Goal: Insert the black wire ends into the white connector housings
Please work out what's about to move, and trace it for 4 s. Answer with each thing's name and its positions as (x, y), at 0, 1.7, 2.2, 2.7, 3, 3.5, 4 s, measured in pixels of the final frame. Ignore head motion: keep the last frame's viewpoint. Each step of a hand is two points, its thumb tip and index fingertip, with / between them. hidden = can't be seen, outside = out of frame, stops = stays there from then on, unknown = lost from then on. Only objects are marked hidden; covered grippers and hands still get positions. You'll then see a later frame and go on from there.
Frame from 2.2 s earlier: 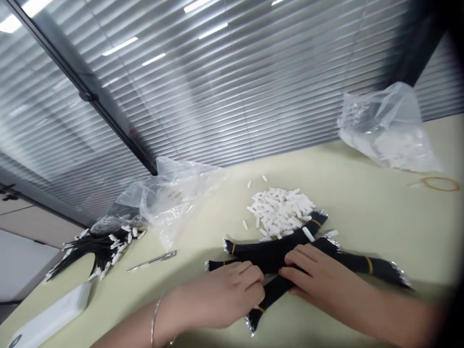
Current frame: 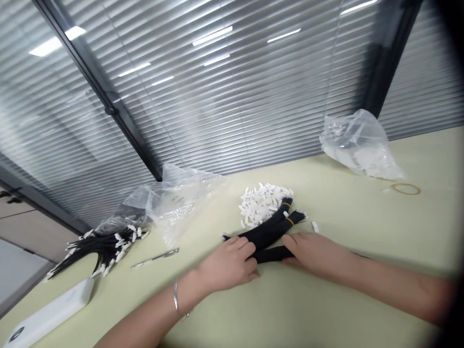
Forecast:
black wire bundle: (312, 253) hidden hidden hidden (291, 257) stops
black wire bundle: (268, 237) (268, 237) (268, 237) (252, 244) (252, 248) (268, 219) (297, 215)
yellow rubber band: (225, 257) (225, 257) (225, 257) (228, 257) (234, 245) (247, 219) (270, 256)
yellow rubber band: (291, 228) (291, 228) (291, 228) (285, 222) (297, 212) (318, 195) (342, 175)
left hand: (257, 273)/(246, 267) (224, 225)/(212, 241) (219, 195)/(220, 185) (225, 262)/(225, 243) (234, 265)/(235, 250) (254, 227)/(247, 222) (268, 255)/(264, 257)

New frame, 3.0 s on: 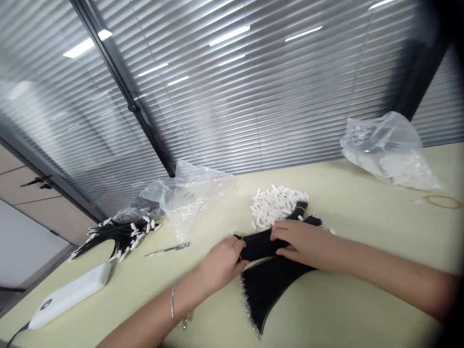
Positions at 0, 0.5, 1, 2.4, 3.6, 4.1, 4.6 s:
black wire bundle: (267, 248) (292, 219) (330, 217) hidden (352, 319) (345, 286) (335, 290)
yellow rubber band: (247, 244) (263, 219) (286, 257) (204, 194) (220, 226) stops
yellow rubber band: (316, 218) (336, 202) (361, 182) hidden hidden hidden (381, 284)
left hand: (245, 264)/(246, 249) (271, 227)/(263, 221) (284, 256)/(280, 258) (212, 186)/(213, 189) outside/(289, 314) outside/(306, 290) (337, 313)/(298, 239)
right hand: (280, 250)/(273, 244) (287, 221)/(278, 216) (308, 209)/(301, 218) unknown

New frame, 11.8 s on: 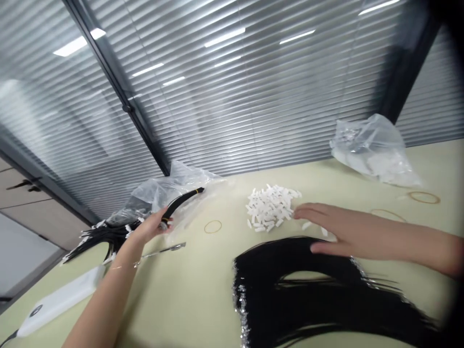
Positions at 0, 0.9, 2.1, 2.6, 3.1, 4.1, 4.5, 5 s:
black wire bundle: (294, 254) (294, 255) (304, 245) (305, 244) (310, 252) (325, 245) stops
white connector housing: (324, 231) (324, 231) (324, 231) (324, 231) (324, 231) (277, 262) (285, 295) outside
left hand: (174, 206)/(172, 213) (272, 267)/(270, 248) (267, 256)/(269, 247) (272, 261)/(269, 245) (292, 268)/(275, 244) (289, 272)/(282, 260) outside outside
right hand: (313, 249)/(289, 218) (313, 263)/(300, 250) unknown

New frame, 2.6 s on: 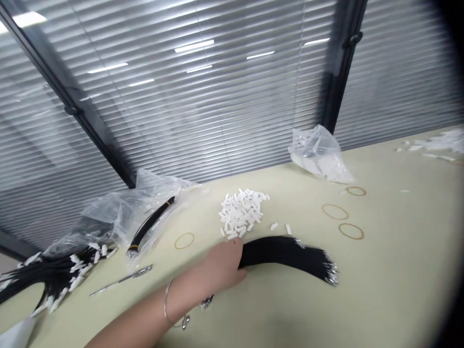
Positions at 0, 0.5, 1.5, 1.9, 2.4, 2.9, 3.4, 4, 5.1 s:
black wire bundle: (274, 249) (279, 256) (291, 246) stops
white connector housing: (288, 229) (288, 229) (249, 274) (256, 308) outside outside outside (244, 315) (236, 292)
few black wires with metal tips: hidden hidden hidden hidden hidden hidden hidden (249, 262) (250, 281)
left hand: (245, 273)/(242, 256) (264, 277)/(248, 253) (257, 285)/(252, 271) outside outside outside outside (250, 324)/(257, 330) (241, 298)/(235, 287)

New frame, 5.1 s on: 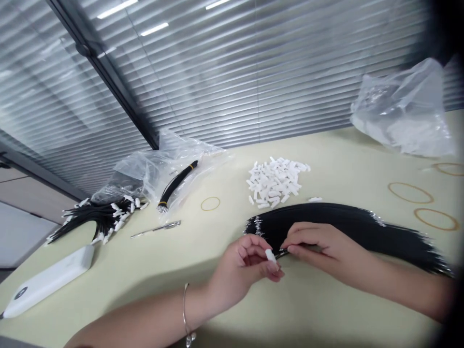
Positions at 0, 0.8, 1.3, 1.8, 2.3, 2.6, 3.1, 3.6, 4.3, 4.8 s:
white connector housing: (271, 257) (276, 260) (276, 260) (276, 259) (277, 261) (277, 262) (276, 260) (277, 262) (283, 280) (259, 236)
few black wires with metal tips: (289, 249) (286, 256) (286, 257) (287, 257) (286, 258) (286, 257) (284, 257) (285, 258) (290, 271) (285, 236)
left hand: (284, 266)/(271, 253) (287, 267)/(276, 260) (286, 268)/(274, 261) (286, 267)/(274, 261) (286, 269)/(275, 264) (288, 269)/(275, 265) (287, 269)/(274, 263) (292, 271)/(274, 265) (285, 278)/(273, 276) (265, 229)/(260, 235)
right hand: (286, 245)/(287, 260) (286, 253)/(298, 270) (288, 256)/(298, 272) (291, 260)/(302, 273) (290, 260)/(302, 273) (289, 259)/(299, 273) (290, 258)/(300, 273) (286, 261)/(299, 275) (289, 269)/(301, 288) (295, 239)/(290, 241)

